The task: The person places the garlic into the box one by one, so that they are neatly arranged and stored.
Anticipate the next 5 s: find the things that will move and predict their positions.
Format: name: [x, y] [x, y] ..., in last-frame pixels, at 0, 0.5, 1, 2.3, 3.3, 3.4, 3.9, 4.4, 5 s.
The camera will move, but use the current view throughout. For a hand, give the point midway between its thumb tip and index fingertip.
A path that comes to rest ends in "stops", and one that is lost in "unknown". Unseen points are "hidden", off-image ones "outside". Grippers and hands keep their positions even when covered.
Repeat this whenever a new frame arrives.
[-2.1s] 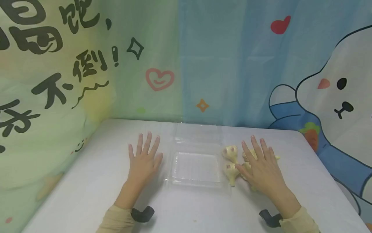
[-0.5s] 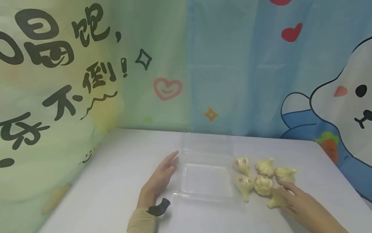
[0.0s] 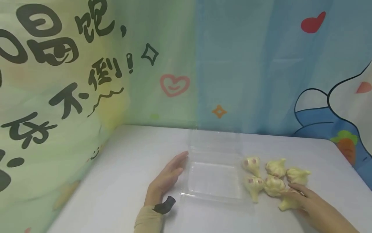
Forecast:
garlic bulb: [289, 201] [289, 198] [290, 198] [295, 198] [295, 199] [295, 199] [294, 195] [293, 188] [288, 184]
right hand: [289, 200] [288, 199] [291, 201] [292, 196] [296, 192] [296, 192] [295, 189] [293, 183] [289, 180]

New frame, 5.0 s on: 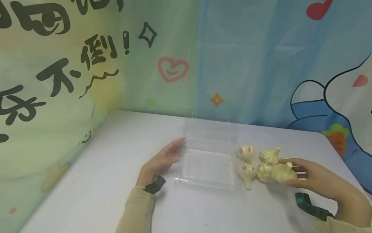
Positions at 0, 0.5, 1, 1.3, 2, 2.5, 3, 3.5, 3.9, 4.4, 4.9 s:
garlic bulb: [282, 173] [273, 164] [248, 152] [234, 146] [208, 142] [199, 146] [197, 148] [194, 150] stops
right hand: [283, 170] [273, 161] [251, 150] [238, 146] [213, 140] [205, 144] [202, 145] [200, 147] [199, 148] stops

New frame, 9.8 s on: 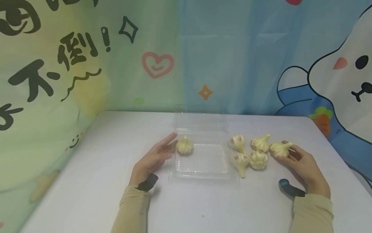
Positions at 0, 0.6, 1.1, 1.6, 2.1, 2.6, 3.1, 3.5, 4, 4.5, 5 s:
garlic bulb: [280, 150] [281, 150] [286, 147] [288, 138] [280, 131] [261, 127] [245, 129] [238, 132] [225, 135] [217, 139] [206, 144]
right hand: [283, 147] [284, 148] [289, 145] [291, 136] [284, 129] [264, 126] [248, 128] [240, 130] [228, 135] [221, 138] [210, 143]

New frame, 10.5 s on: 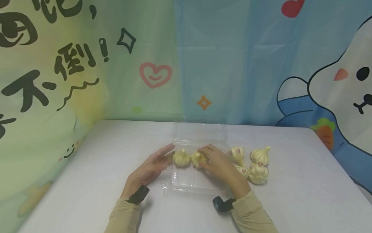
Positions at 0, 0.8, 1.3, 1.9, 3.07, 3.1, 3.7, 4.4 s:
right hand: [203, 156] [205, 153] [226, 143] [271, 135] [268, 152] [268, 152] [265, 154] [264, 154]

